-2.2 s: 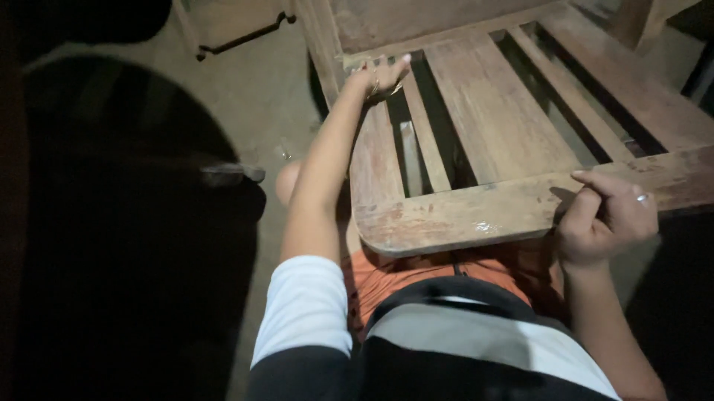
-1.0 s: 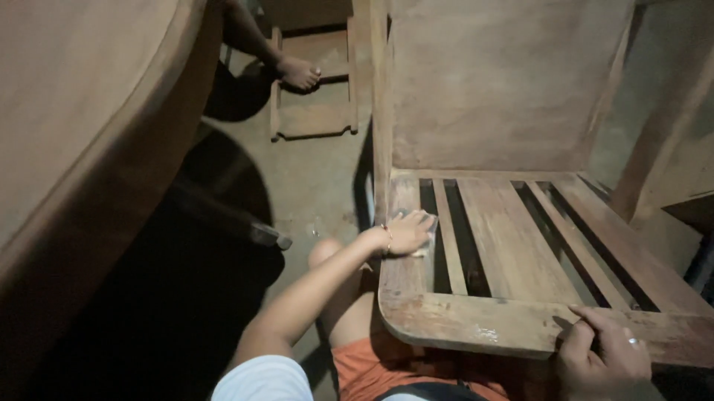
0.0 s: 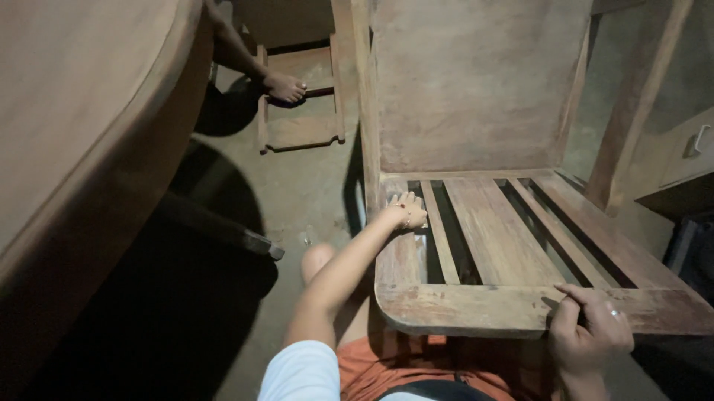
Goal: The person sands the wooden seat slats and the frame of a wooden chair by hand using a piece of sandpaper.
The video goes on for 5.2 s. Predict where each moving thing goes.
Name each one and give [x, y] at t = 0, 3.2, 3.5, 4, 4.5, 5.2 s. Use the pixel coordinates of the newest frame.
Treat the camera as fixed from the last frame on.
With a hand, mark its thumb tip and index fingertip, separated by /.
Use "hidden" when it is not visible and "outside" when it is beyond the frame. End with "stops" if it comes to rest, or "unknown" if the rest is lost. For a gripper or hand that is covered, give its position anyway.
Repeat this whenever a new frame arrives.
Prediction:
folded gray sandpaper: [413, 209] [431, 214] [430, 211] [426, 217] [426, 237] [425, 234]
wooden chair with slats: [472, 182] [499, 181] [499, 181] [499, 181] [487, 183] [486, 184]
left hand: [423, 217]/[419, 205] [440, 216]/[434, 202] [434, 224]/[425, 224] [430, 221]/[425, 221] [438, 248]/[433, 238] [436, 243]/[427, 242]
right hand: [579, 302]/[558, 289] outside outside [541, 294]/[536, 288] [567, 284]/[568, 288] [570, 276]/[562, 289]

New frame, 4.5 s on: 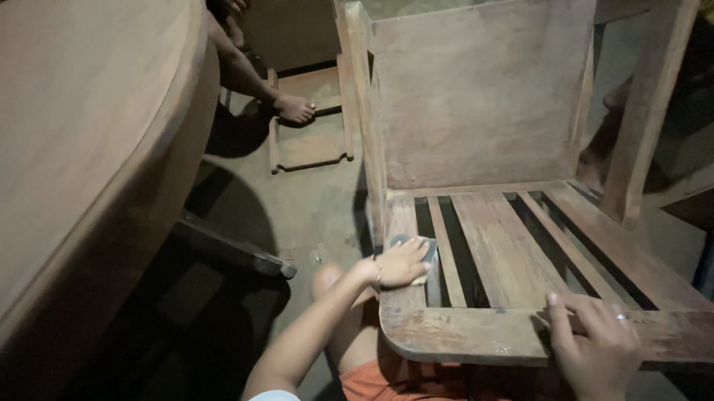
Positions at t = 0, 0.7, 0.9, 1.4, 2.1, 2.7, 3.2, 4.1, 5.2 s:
folded gray sandpaper: [419, 252] [418, 250] [415, 227] [416, 254] [414, 264] [421, 250] [418, 210] [422, 254] [418, 211]
left hand: [431, 264]/[427, 253] [428, 258]/[420, 257] [431, 225]/[420, 210] [427, 259]/[417, 267] [423, 272]/[416, 274] [442, 263]/[434, 246] [444, 210]/[425, 205] [440, 269]/[436, 264] [441, 208]/[424, 204]
right hand: [555, 299]/[557, 303] [558, 291]/[552, 305] [555, 291]/[550, 305] [561, 291]/[554, 313] [549, 292]/[547, 309] [550, 293]/[549, 314] [552, 291]/[552, 309] [550, 292]/[551, 315] [549, 291]/[553, 319]

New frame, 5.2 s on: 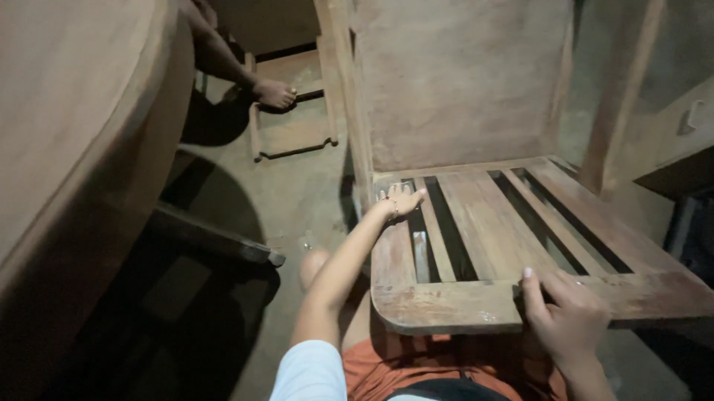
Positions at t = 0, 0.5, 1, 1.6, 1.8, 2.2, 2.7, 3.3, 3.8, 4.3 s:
folded gray sandpaper: [402, 195] [407, 221] [408, 231] [401, 233] [404, 255] [399, 226] [396, 220] [394, 202] [406, 245] [412, 252]
wooden chair with slats: [464, 176] [479, 178] [472, 177] [464, 192] [460, 193] [454, 192] [449, 204] [455, 196] [463, 179] [465, 183]
left hand: [425, 190]/[408, 187] [417, 233]/[413, 233] [424, 251]/[434, 241] [407, 246]/[425, 237] [410, 249]/[420, 235] [414, 233]/[404, 235] [417, 223]/[410, 208] [409, 207]/[410, 192] [408, 256]/[417, 229] [418, 269]/[416, 263]
right hand: [533, 269]/[537, 296] [541, 280]/[540, 298] [542, 274]/[547, 299] [532, 275]/[537, 298] [532, 274]/[531, 295] [540, 280]/[534, 297] [554, 288]/[546, 315] [562, 233]/[542, 249] [589, 276]/[562, 300] [567, 280]/[556, 312]

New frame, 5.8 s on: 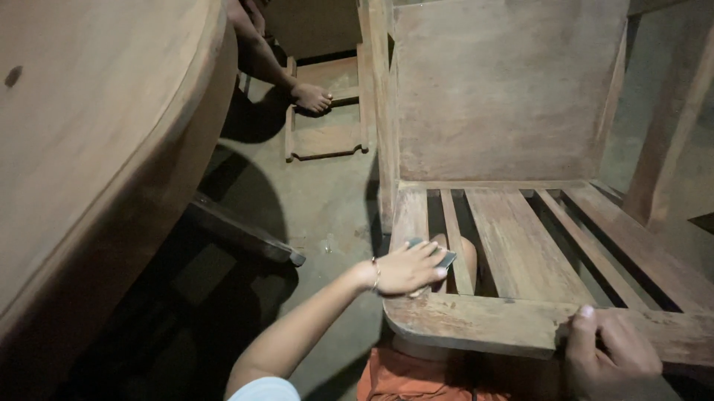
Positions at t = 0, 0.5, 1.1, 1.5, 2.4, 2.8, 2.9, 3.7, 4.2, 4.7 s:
folded gray sandpaper: [433, 257] [428, 234] [425, 222] [428, 250] [428, 224] [441, 271] [437, 249] [427, 233] [441, 262] [450, 256]
wooden chair with slats: [493, 192] [494, 199] [488, 197] [488, 202] [487, 193] [549, 199] [547, 197] [548, 200] [550, 196] [537, 192]
left hand: [444, 270]/[443, 259] [444, 246]/[437, 241] [432, 239]/[436, 234] [432, 270]/[439, 260] [436, 242]/[440, 233] [449, 273]/[452, 251] [444, 256]/[447, 240] [419, 249]/[438, 232] [459, 270]/[451, 243] [457, 272]/[458, 256]
right hand: [591, 306]/[574, 326] [593, 306]/[577, 332] [582, 300]/[574, 323] [588, 304]/[587, 354] [568, 290]/[564, 317] [588, 296]/[593, 336] [586, 296]/[591, 336] [590, 297]/[596, 336] [604, 299]/[599, 329] [593, 294]/[599, 333]

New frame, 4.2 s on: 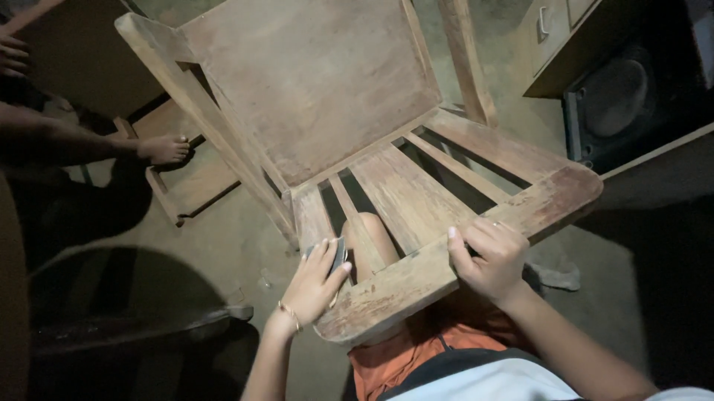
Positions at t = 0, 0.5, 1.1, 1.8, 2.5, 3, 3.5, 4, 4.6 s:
folded gray sandpaper: [334, 260] [343, 246] [321, 200] [321, 203] [322, 213] [322, 211] [348, 253] [353, 250] [338, 221]
wooden chair with slats: [373, 159] [364, 158] [345, 182] [341, 186] [345, 187] [337, 170] [347, 171] [353, 170] [356, 170]
left hand: [348, 260]/[336, 234] [355, 257]/[351, 241] [334, 200]/[321, 192] [334, 202]/[321, 190] [332, 220]/[327, 209] [330, 235]/[330, 215] [349, 263]/[350, 253] [356, 267]/[360, 256] [346, 233]/[346, 234]
right hand: [454, 225]/[465, 252] [448, 223]/[468, 253] [440, 220]/[446, 240] [432, 216]/[443, 236] [432, 219]/[443, 239] [438, 213]/[448, 241] [453, 216]/[470, 249] [462, 217]/[475, 245] [464, 216]/[482, 244]

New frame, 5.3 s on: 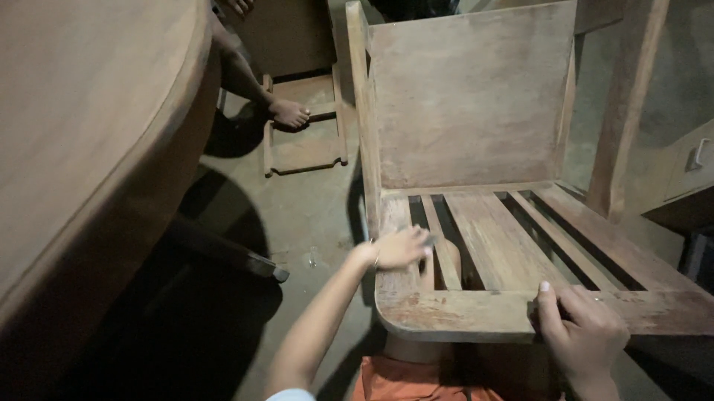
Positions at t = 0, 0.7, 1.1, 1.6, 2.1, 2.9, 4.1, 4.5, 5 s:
folded gray sandpaper: [421, 243] [425, 255] [418, 240] [424, 284] [418, 242] [423, 267] [416, 220] [425, 249] [428, 251]
wooden chair with slats: [470, 196] [477, 196] [482, 199] [488, 197] [496, 195] [511, 194] [478, 191] stops
left hand: [413, 259]/[424, 255] [411, 268]/[418, 265] [413, 253]/[419, 248] [426, 300]/[437, 274] [418, 257]/[426, 248] [419, 275]/[430, 259] [420, 237]/[421, 225] [428, 260]/[434, 239] [437, 263]/[435, 250]
right hand: [549, 282]/[547, 308] [550, 283]/[552, 315] [553, 287]/[554, 316] [560, 291]/[562, 328] [551, 286]/[560, 320] [556, 286]/[557, 315] [554, 277]/[556, 307] [560, 277]/[559, 309] [559, 279]/[556, 304]

